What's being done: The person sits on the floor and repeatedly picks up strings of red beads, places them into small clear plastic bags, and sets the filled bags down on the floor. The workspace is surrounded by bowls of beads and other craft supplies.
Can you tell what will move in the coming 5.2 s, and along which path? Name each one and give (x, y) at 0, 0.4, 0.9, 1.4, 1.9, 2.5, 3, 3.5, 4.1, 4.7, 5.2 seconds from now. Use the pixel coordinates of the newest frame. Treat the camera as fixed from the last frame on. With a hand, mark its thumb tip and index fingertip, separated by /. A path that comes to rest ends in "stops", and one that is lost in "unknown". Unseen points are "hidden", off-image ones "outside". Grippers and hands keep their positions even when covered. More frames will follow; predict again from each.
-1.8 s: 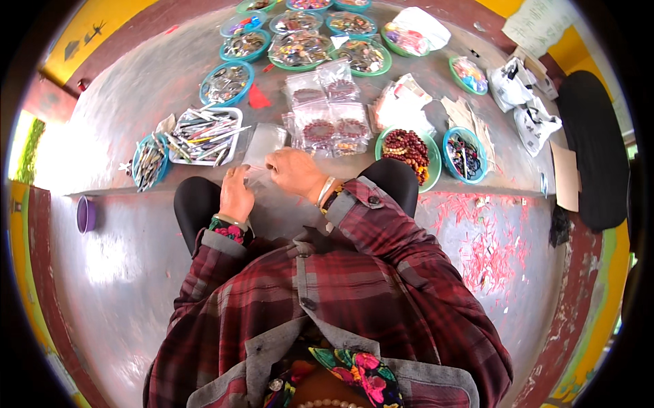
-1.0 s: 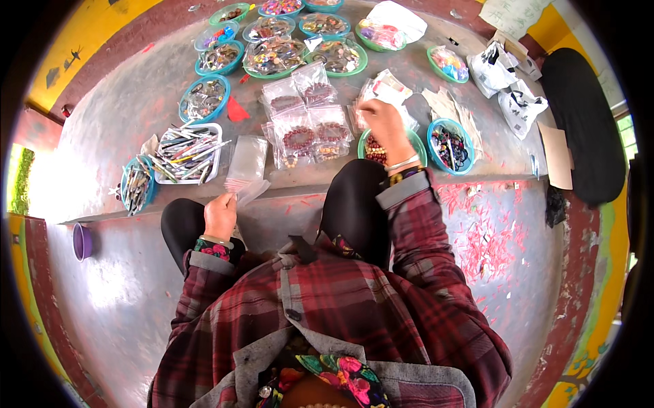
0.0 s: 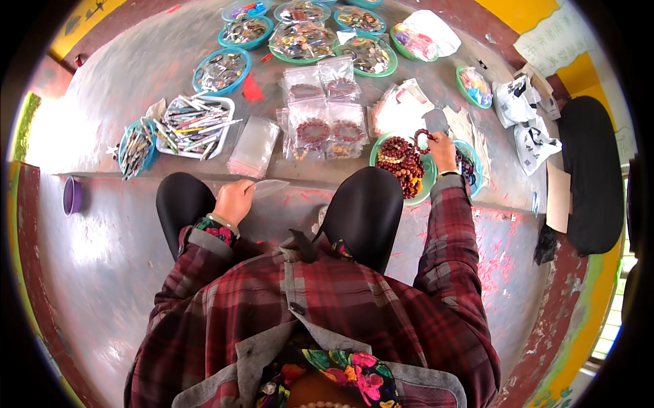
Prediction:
small clear zip bag: (269, 189) (275, 192) (276, 192) (276, 195) (277, 199) (275, 196) (247, 185) (263, 164) (259, 169) (258, 164) (248, 170)
dark red bead bracelet: (423, 141) (327, 131) (272, 173) (274, 180) (273, 187) (266, 199) (249, 211) (267, 177) (271, 186) (268, 185) (258, 184)
left hand: (253, 186)/(251, 185) (259, 185)/(259, 186) (259, 184)/(259, 181) (253, 184)/(257, 180) (261, 188)/(265, 184) (256, 192)/(259, 190) (216, 171)/(230, 174) (238, 178)/(259, 168) (259, 185)/(265, 171) (244, 173)/(253, 169) (237, 174)/(248, 166)
right hand: (428, 139)/(430, 137) (342, 134)/(337, 122) (286, 173)/(281, 166) (295, 174)/(287, 170) (286, 183)/(283, 179) (288, 171)/(281, 164) (281, 202)/(263, 178) (282, 162)/(276, 156) (284, 153)/(280, 156) (283, 154)/(284, 161) (274, 165)/(275, 165)

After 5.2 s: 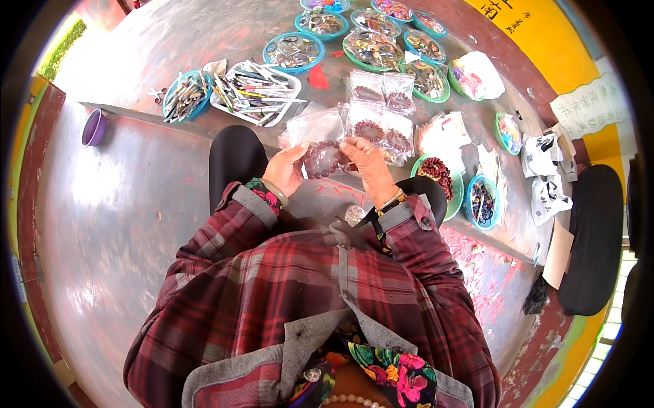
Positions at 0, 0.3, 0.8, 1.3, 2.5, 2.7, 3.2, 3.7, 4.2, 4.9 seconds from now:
small clear zip bag: (320, 144) (322, 146) (322, 154) (352, 132) (396, 94) stops
dark red bead bracelet: (324, 159) (325, 161) (330, 167) (359, 136) (399, 99) stops
left hand: (305, 144)/(315, 141) (304, 144)/(314, 138) (290, 134)/(306, 132) (293, 141)/(307, 142) (307, 152)/(317, 155) (308, 155)/(315, 160) (302, 170)/(301, 175) (313, 162)/(305, 152) (318, 154)/(309, 148) (312, 134)/(309, 132)
right hand: (344, 147)/(342, 148) (338, 159)/(335, 152) (341, 161)/(334, 149) (370, 129)/(366, 120) (385, 96)/(390, 90) (382, 81)/(386, 74) (315, 184)/(316, 186) (314, 206)/(316, 203) stops

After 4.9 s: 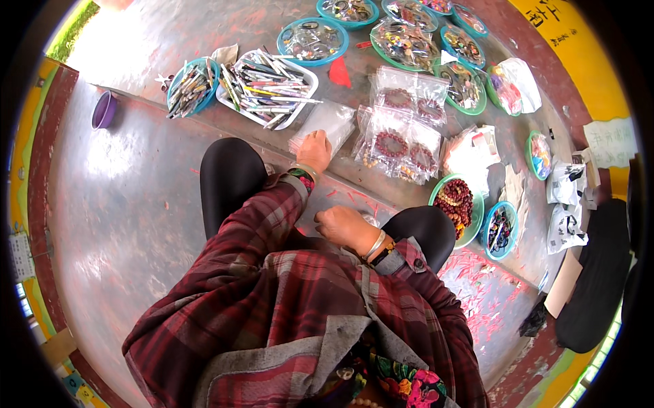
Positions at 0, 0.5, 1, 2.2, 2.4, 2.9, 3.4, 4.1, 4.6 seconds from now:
small clear zip bag: (329, 124) (351, 111) (338, 141) (287, 133) (297, 143) (311, 217) (298, 221) (294, 225) (301, 194)
left hand: (326, 139)/(323, 137) (326, 127)/(324, 125) (313, 168)/(312, 166) (259, 151)/(258, 148) (272, 153)/(271, 152) (309, 212)/(305, 206) (275, 226)/(270, 224) (275, 230)/(268, 228) (297, 225)/(295, 221)
right hand: (321, 227)/(324, 224) (333, 187)/(332, 179) (366, 162)/(350, 168) (343, 144)/(341, 143) (345, 140)/(347, 132) (319, 213)/(314, 198) (305, 231)/(307, 213) (305, 239)/(308, 236) (313, 222)/(322, 220)

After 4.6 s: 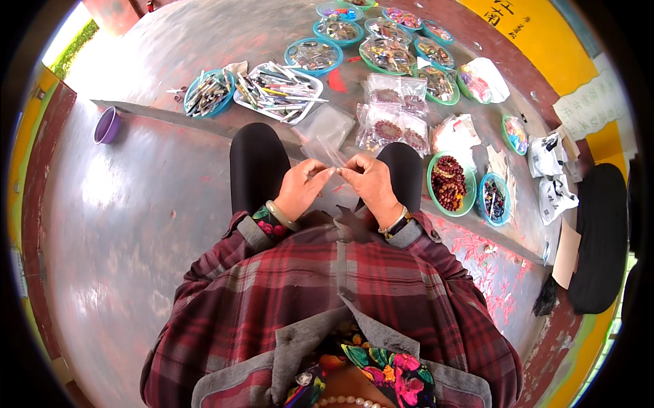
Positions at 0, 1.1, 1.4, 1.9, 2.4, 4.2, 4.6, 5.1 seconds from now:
small clear zip bag: (326, 158) (329, 180) (323, 182) (333, 187) (331, 183) (339, 179) (339, 182) (334, 195)
dark red bead bracelet: hidden hidden hidden hidden hidden (455, 163) (440, 143) (338, 173)
left hand: (330, 172)/(326, 173) (319, 175)/(318, 168) (311, 175)/(312, 160) (320, 178)/(323, 170) (317, 178)/(321, 174) (324, 174)/(322, 173) (322, 174)/(318, 176) (321, 178)/(321, 179)
right hand: (342, 172)/(348, 172) (344, 171)/(350, 174) (339, 181)/(344, 179) (348, 173)/(347, 168) (352, 173)/(349, 171) (463, 161)/(465, 160) (450, 141)/(448, 133) (349, 170)/(345, 162)

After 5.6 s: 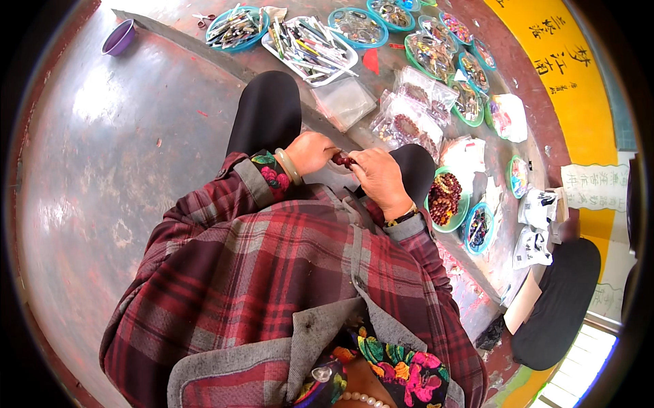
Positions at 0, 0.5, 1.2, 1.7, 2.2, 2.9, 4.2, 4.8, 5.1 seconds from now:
small clear zip bag: (336, 175) (341, 171) (370, 138) (358, 137) (364, 147) (360, 146) (349, 127) (339, 138) (343, 144)
dark red bead bracelet: (344, 160) (339, 165) (358, 162) (354, 158) (355, 166) (352, 170) (349, 143) (336, 152) (340, 150)
left hand: (334, 152)/(334, 153) (334, 153)/(333, 152) (351, 92)/(364, 108) (344, 143)/(352, 139) (346, 156)/(350, 156) (347, 142)/(359, 144) (326, 107)/(345, 109) (335, 135)/(349, 126) (338, 135)/(350, 137)
right hand: (356, 166)/(354, 157) (357, 158)/(356, 150) (368, 160)/(366, 150) (376, 151)/(367, 149) (389, 148)/(378, 145) (387, 145)/(373, 133) (372, 150)/(363, 144) (349, 168)/(352, 140) (354, 162)/(354, 151)

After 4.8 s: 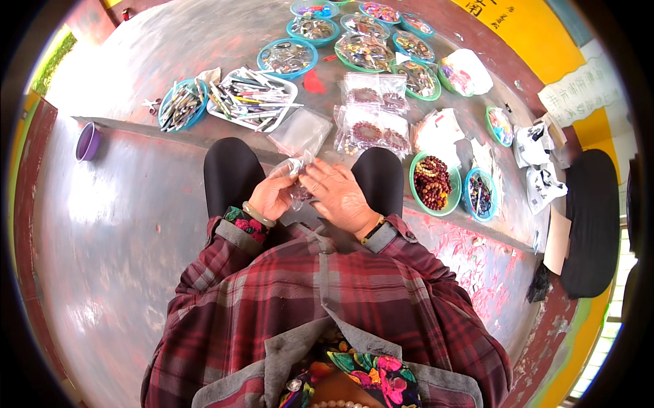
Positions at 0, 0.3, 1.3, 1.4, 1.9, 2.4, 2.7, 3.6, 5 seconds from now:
small clear zip bag: (295, 178) (301, 182) (394, 131) stops
dark red bead bracelet: (299, 191) (303, 187) (393, 139) stops
small clear zip bag: (304, 133) (304, 133) (304, 133) (304, 133) (304, 133) (304, 133) (304, 133) (303, 130) (295, 168)
left hand: (294, 175)/(304, 161) (297, 173)/(310, 171) (297, 172)/(307, 177) (298, 172)/(307, 178) (296, 173)/(306, 178) (302, 176)/(309, 181) (301, 177)/(310, 185) (297, 178)/(308, 189) (300, 169)/(303, 176)
right hand: (317, 200)/(307, 175) (319, 193)/(315, 183) (397, 141)/(396, 136) (398, 144)/(398, 139) (400, 151)/(398, 141) (362, 119)/(361, 118) (296, 156)/(301, 151) (297, 141)/(303, 145) (306, 182)/(311, 174)

